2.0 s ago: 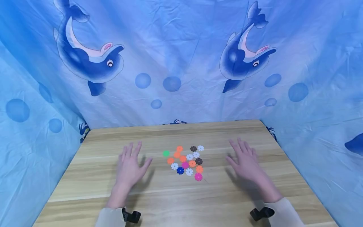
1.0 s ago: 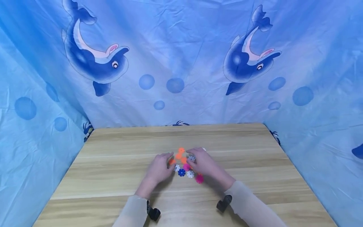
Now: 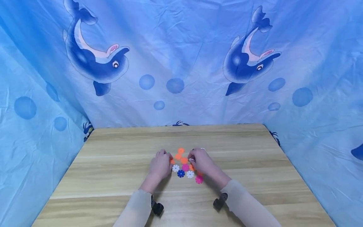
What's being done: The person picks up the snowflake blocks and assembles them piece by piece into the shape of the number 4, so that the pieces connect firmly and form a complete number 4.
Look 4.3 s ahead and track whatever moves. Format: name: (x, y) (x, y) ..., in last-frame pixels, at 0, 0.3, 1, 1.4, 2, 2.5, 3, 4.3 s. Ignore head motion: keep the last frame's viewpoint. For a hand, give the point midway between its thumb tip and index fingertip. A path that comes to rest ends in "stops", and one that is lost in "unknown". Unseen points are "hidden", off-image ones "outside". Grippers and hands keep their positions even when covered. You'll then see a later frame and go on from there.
orange snowflake block: (172, 162) (173, 163) (176, 152) (181, 150) (181, 155) (182, 155) (183, 155) (180, 150)
white snowflake block: (191, 160) (193, 160) (192, 154) (190, 150) (190, 155) (190, 156) (191, 155) (188, 150)
left hand: (169, 164) (169, 165) (175, 155) (180, 153) (182, 159) (182, 158) (183, 158) (179, 153)
right hand: (186, 163) (187, 164) (188, 154) (187, 149) (187, 154) (188, 154) (188, 154) (188, 164)

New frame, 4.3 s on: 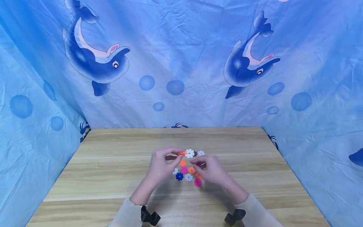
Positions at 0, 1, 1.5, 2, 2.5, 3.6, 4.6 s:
orange snowflake block: (192, 170) (193, 172) (195, 168) (198, 152) stops
right hand: (189, 167) (188, 176) (190, 170) (197, 153) stops

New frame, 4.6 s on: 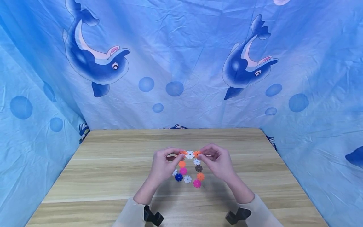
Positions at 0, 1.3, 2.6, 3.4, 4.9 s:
pink snowflake block: (197, 183) (197, 183) (197, 183) (197, 184) (204, 163)
right hand: (196, 156) (195, 154) (193, 175) (191, 188) (199, 162)

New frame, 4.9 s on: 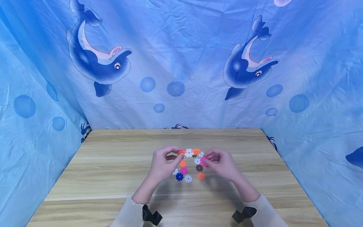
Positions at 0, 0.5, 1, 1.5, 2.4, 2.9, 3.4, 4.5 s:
pink snowflake block: (204, 162) (206, 154) (205, 155) (205, 156) (203, 155) (200, 152) (201, 154) (203, 153)
orange snowflake block: (201, 176) (201, 176) (201, 176) (201, 176) (201, 176) (201, 176) (201, 176) (205, 168)
right hand: (200, 162) (203, 152) (201, 153) (201, 154) (200, 151) (199, 163) (195, 177) (198, 173)

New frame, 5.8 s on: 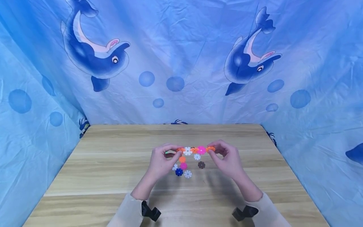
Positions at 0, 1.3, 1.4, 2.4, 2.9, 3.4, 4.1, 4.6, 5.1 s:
orange snowflake block: (181, 149) (181, 149) (181, 149) (184, 149) (186, 148) (180, 151) (170, 149) stops
white snowflake block: (188, 151) (188, 151) (188, 151) (191, 151) (193, 150) (186, 152) (177, 150) (178, 152) (177, 153)
orange snowflake block: (195, 150) (195, 151) (195, 150) (198, 150) (199, 149) (194, 150) (184, 149) stops
pink snowflake block: (201, 150) (202, 150) (202, 150) (205, 150) (206, 149) (201, 150) (191, 149) (193, 152) (193, 153)
orange snowflake block: (210, 149) (210, 150) (210, 150) (212, 148) (214, 148) (209, 149) (199, 149) (201, 153) (201, 153)
left hand: (180, 152) (181, 152) (181, 152) (182, 152) (185, 152) (191, 153) (181, 152) stops
right hand: (206, 151) (204, 152) (205, 152) (207, 151) (209, 151) (203, 152) (196, 166) (197, 172) (198, 173)

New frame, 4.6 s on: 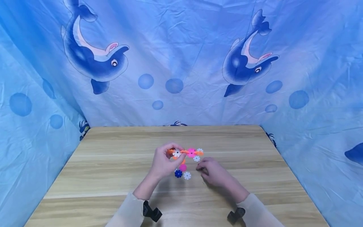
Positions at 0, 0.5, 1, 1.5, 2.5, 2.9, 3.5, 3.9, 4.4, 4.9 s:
brown snowflake block: (201, 168) (201, 169) (204, 165) (207, 152) (206, 151) (206, 152) (208, 155) stops
right hand: (196, 173) (197, 174) (201, 168) (204, 152) (204, 150) (203, 151) (205, 154) stops

